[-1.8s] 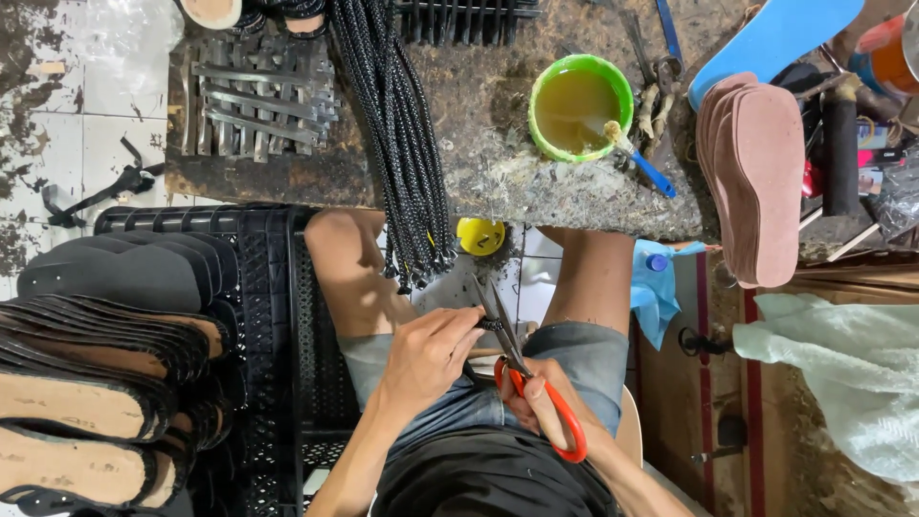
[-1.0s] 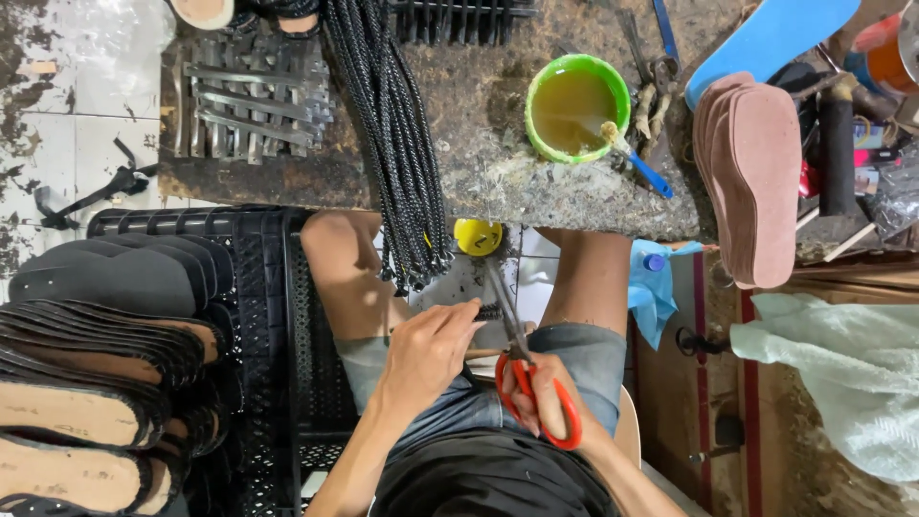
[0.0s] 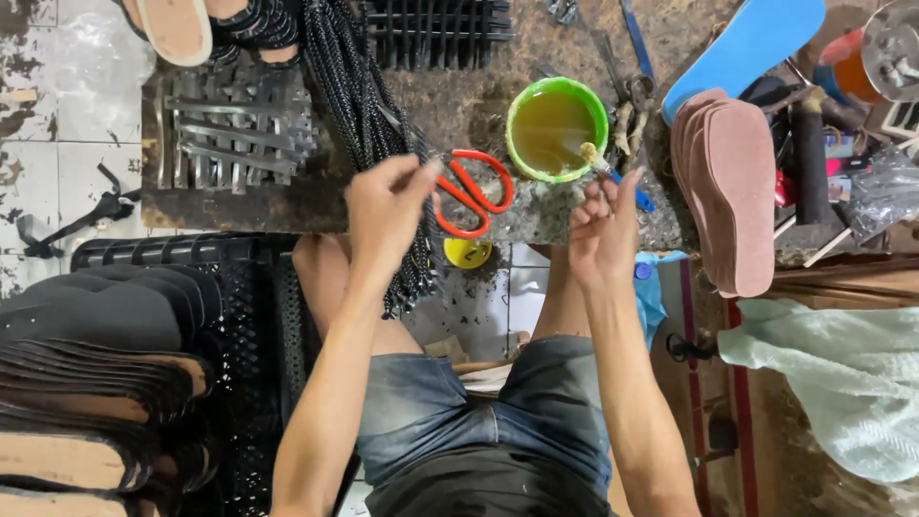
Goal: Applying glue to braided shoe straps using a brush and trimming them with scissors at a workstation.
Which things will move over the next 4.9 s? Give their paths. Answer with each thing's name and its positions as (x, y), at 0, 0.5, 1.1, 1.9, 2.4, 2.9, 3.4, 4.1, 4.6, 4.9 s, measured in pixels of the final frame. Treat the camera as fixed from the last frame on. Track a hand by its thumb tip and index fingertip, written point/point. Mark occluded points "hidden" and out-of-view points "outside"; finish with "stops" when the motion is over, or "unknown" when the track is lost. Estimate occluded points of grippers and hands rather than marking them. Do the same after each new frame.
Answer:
blue-handled glue brush: (617, 178) (630, 190) (662, 198) (639, 262) (621, 334) (647, 323) (588, 342) (613, 386) (609, 381) (624, 375)
black braided strap: (425, 180) (480, 292) (482, 301) (476, 341) (464, 395) (471, 337) (465, 269) (424, 240) (428, 240) (436, 238)
left hand: (446, 172)/(433, 167) (492, 258)/(487, 242) (495, 269)/(488, 256) (494, 308)/(494, 275) (497, 347)/(510, 312) (485, 307)/(481, 277) (501, 302)/(509, 299) (471, 275)/(470, 268) (480, 277)/(478, 282) (492, 272)/(482, 283)
right hand: (636, 173)/(604, 184) (627, 180)/(610, 175) (608, 183)/(620, 178) (588, 259)/(597, 254) (560, 320)/(578, 313) (629, 306)/(638, 291) (541, 345)/(576, 314) (560, 360)/(566, 350) (552, 361)/(561, 350) (566, 354)/(575, 344)

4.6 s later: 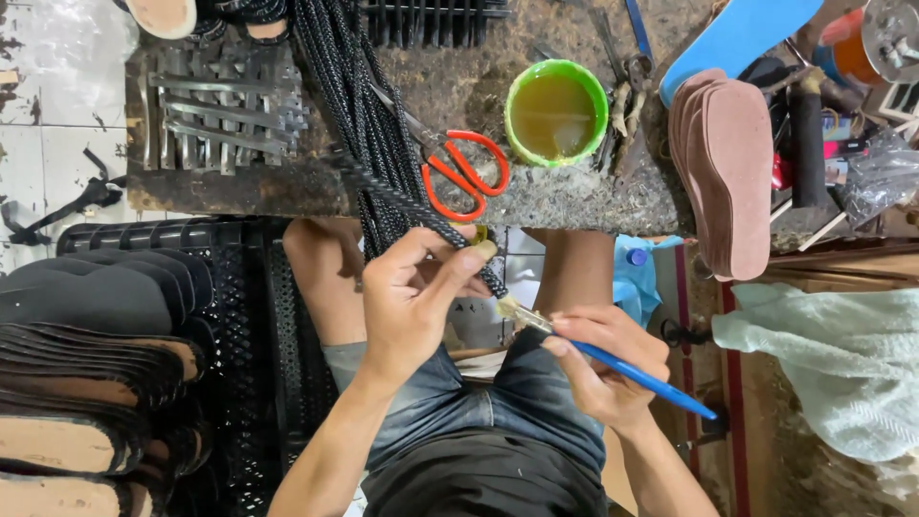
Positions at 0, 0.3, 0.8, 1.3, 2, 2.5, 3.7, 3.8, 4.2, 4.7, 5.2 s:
blue-handled glue brush: (606, 359) (622, 353) (692, 298) (756, 224) (848, 129) (749, 190) (667, 262) (677, 280) (663, 295) (661, 276) (603, 283)
black braided strap: (424, 215) (432, 214) (533, 108) outside outside hidden hidden hidden hidden hidden hidden
black braided strap: hidden hidden hidden hidden hidden hidden (491, 272) (495, 311) (483, 353) (476, 353) (498, 204)
left hand: (477, 253)/(475, 259) (489, 248)/(478, 261) (565, 168)/(560, 163) outside outside (527, 13)/(509, 54) (519, 235)/(508, 210) (520, 281)/(523, 249) (522, 302)/(531, 260) (520, 302)/(533, 263) (506, 213)/(503, 198)
right hand: (549, 340)/(558, 329) (563, 333)/(572, 324) (631, 278)/(633, 275) (699, 212)/(691, 210) (785, 120)/(779, 107) (696, 177)/(704, 167) (614, 249)/(627, 235) (612, 265)/(629, 251) (591, 277)/(608, 265) (592, 256)/(607, 248) (534, 308)/(597, 244)

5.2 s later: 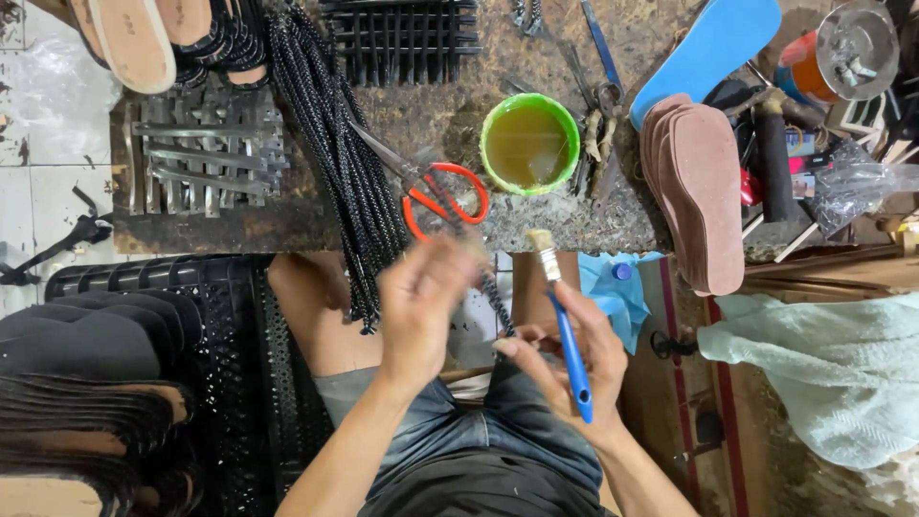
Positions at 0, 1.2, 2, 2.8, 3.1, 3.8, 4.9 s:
blue-handled glue brush: (564, 327) (623, 374) (630, 292) (635, 208) (643, 211) (588, 196) (588, 196)
black braided strap: (468, 244) (418, 211) (477, 118) (553, 3) (549, 14) stops
left hand: (470, 262)/(468, 246) (482, 274)/(466, 284) (528, 160)/(522, 179) outside outside/(532, 15) (363, 199)/(331, 192) (418, 342)/(418, 328)
right hand: (504, 350)/(558, 287) (563, 347)/(568, 339) (581, 279)/(586, 271) (599, 200)/(596, 194) (614, 200)/(612, 196) (455, 248)/(456, 244) (485, 310)/(481, 312)

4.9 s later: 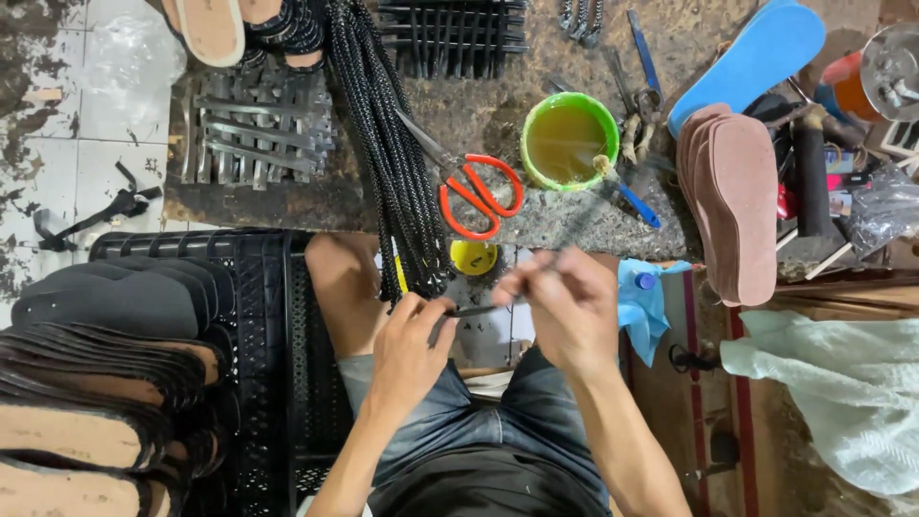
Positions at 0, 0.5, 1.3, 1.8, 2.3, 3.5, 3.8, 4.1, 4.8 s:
black braided strap: (517, 294) (566, 397) (540, 419) (515, 360) (521, 360) (470, 344) stops
left hand: (453, 320)/(453, 305) (442, 313)/(446, 293) (441, 313)/(436, 291) (494, 339)/(500, 317) (502, 357)/(506, 321) (394, 302)/(387, 268) (383, 297)/(375, 266) (380, 298)/(372, 269) (379, 299)/(360, 270)
right hand: (536, 279)/(532, 281) (627, 390)/(619, 381) (551, 388)/(553, 381) (521, 374)/(524, 381) (529, 373)/(535, 392) (528, 414)/(543, 391) (536, 408)/(553, 397) (540, 401)/(556, 396) (543, 407)/(576, 409)

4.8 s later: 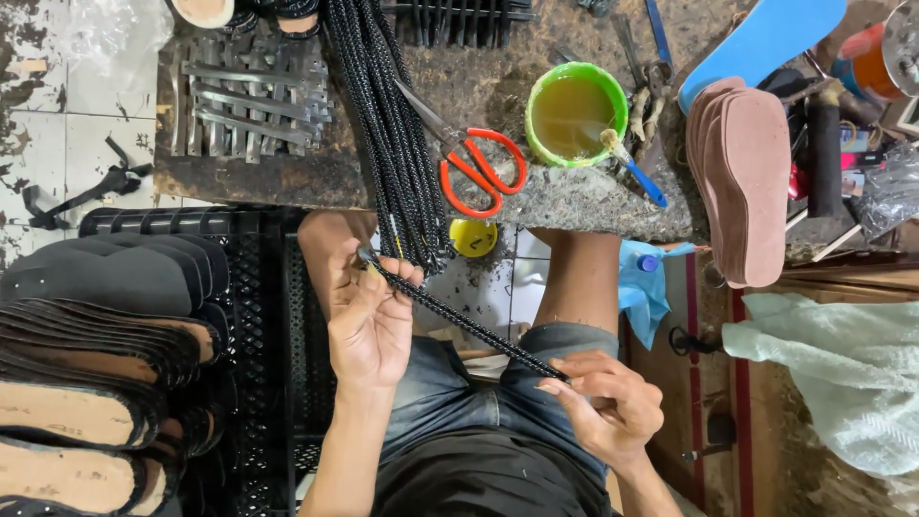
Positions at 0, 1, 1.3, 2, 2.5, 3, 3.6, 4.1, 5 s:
orange-handled scissors: (458, 144) (458, 144) (458, 144) (460, 147) (507, 365) (529, 370) (527, 359) (530, 329) (478, 143)
black braided strap: (462, 322) (501, 342) (497, 331) (421, 305) (443, 307) (473, 309) (486, 316) (460, 294) (439, 164)
left hand: (374, 275)/(354, 245) (482, 329)/(495, 320) (477, 323)/(487, 317) (430, 291)/(425, 275) (445, 295)/(446, 275) (477, 317)/(475, 297) (482, 325)/(481, 309) (477, 290)/(470, 271) (448, 111)/(436, 114)
right hand: (543, 387)/(576, 389) (504, 369)/(526, 322) (505, 343)/(514, 331) (474, 193)/(473, 160) (519, 377)/(495, 397) (540, 376)/(491, 391) (542, 365)/(505, 388) (526, 330)/(514, 362) (646, 159)/(613, 163)

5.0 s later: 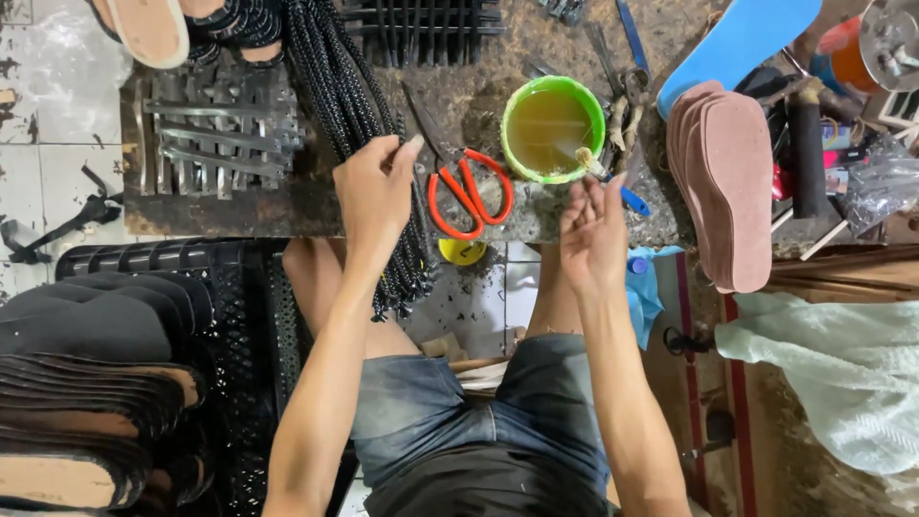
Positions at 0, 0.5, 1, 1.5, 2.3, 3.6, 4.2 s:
blue-handled glue brush: (613, 182) (638, 218) (600, 158) (654, 215) (648, 347) (631, 391) (641, 405)
black braided strap: (412, 194) (416, 186) (468, 241) (478, 330) (465, 416) (411, 243) (411, 250)
black braided strap: hidden (382, 107) (417, 194) stops
left hand: (416, 141)/(405, 143) (401, 139)/(396, 126) (471, 212)/(467, 198) (493, 301)/(487, 269) (496, 368)/(511, 329) (474, 287)/(470, 297) (478, 297)/(467, 317)
right hand: (623, 176)/(591, 179) (648, 207)/(624, 204) (569, 151)/(577, 145) (617, 200)/(613, 205) (584, 329)/(601, 318) (581, 386)/(589, 356) (579, 379)/(589, 368)

